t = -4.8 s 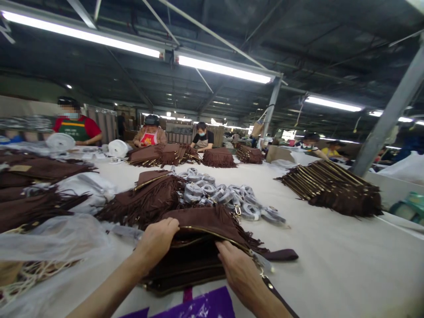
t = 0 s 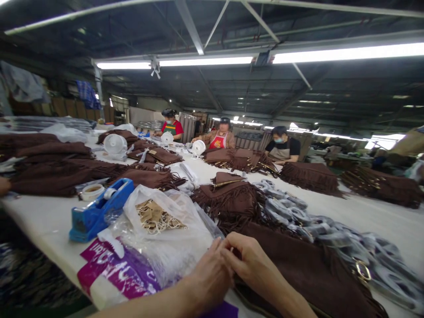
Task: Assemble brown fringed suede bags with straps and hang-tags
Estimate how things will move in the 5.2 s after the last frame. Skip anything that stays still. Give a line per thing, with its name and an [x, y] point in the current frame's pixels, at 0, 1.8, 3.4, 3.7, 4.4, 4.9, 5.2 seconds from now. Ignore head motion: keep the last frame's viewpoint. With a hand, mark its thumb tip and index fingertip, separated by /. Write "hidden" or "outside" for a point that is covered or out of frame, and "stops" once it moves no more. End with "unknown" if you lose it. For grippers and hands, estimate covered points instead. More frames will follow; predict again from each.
coiled wrapped strap with gold clasp: hidden hidden [376, 227] outside outside outside outside

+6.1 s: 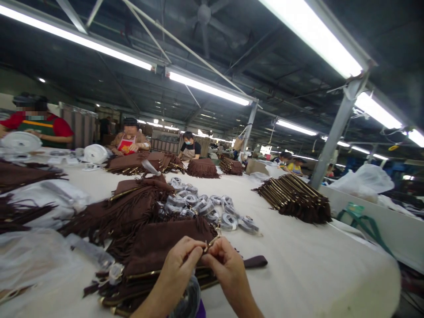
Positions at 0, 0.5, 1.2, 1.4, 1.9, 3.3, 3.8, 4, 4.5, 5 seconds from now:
brown fringed suede bag: [164, 246] [164, 246] [164, 246] [174, 248] [185, 251] [188, 252] [191, 252] stops
coiled wrapped strap with gold clasp: [188, 298] [197, 297] outside outside hidden hidden hidden hidden hidden hidden
left hand: [202, 251]/[208, 255] [228, 250]/[225, 257] [223, 251]/[226, 250] [157, 274]/[168, 256] [153, 236]/[150, 248] [146, 240]/[144, 248] [145, 244]/[157, 236] [146, 255]/[158, 255] [149, 257]/[155, 255] [152, 258]/[160, 260]
right hand: [204, 257]/[214, 260] [224, 261]/[234, 268] [259, 266]/[248, 265] [241, 273]/[241, 289] [188, 298]/[181, 306] [160, 260]/[156, 255] [157, 261]/[157, 265] [159, 259]/[160, 262] [160, 267]/[166, 255] [159, 265]/[165, 255]

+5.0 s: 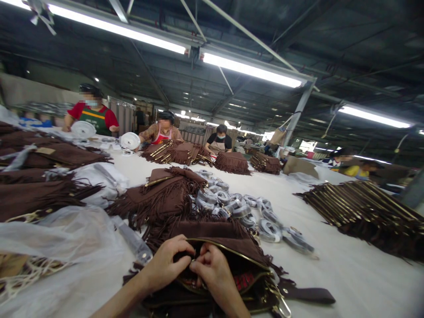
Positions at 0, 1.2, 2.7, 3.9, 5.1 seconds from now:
coiled wrapped strap with gold clasp: hidden outside outside outside [196, 278]
left hand: [187, 259]/[195, 262] [184, 259]/[192, 264] [190, 263]/[189, 270] [180, 259]/[191, 264] [187, 242]/[188, 247]
right hand: [193, 267]/[200, 257] [201, 255]/[208, 259] [196, 266]/[193, 276] [199, 266]/[193, 272] [196, 239]/[197, 248]

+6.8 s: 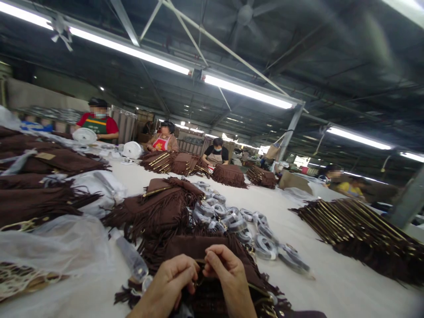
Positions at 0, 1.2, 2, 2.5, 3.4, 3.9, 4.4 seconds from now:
brown fringed suede bag: [207, 261] [207, 261] [207, 261] [207, 261] [217, 270] [230, 276] [225, 285]
coiled wrapped strap with gold clasp: [185, 310] outside outside outside outside [208, 304] hidden
left hand: [198, 269]/[194, 286] [192, 279]/[186, 296] [195, 279]/[190, 299] [194, 280]/[189, 300] [177, 286]/[193, 272] [204, 264]/[208, 273] [170, 297]/[189, 286]
right hand: [206, 254]/[204, 258] [197, 282]/[199, 301] [202, 280]/[202, 299] [202, 281]/[203, 300] outside outside/[215, 305] unknown

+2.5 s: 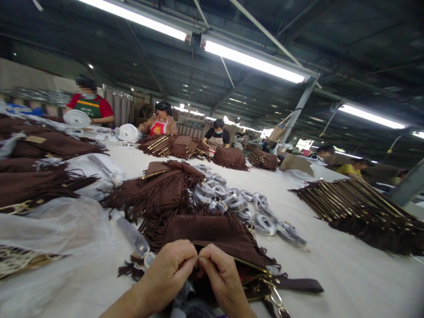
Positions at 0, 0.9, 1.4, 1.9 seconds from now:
brown fringed suede bag: [212, 245] [217, 249] [231, 258] [225, 263]
coiled wrapped strap with gold clasp: [191, 307] [192, 317] [208, 277] hidden
left hand: [194, 257]/[188, 275] [177, 262]/[193, 249] [204, 243]/[208, 250] [171, 271]/[189, 261]
right hand: [201, 258]/[203, 274] outside/[201, 300] [217, 296]/[214, 278] unknown

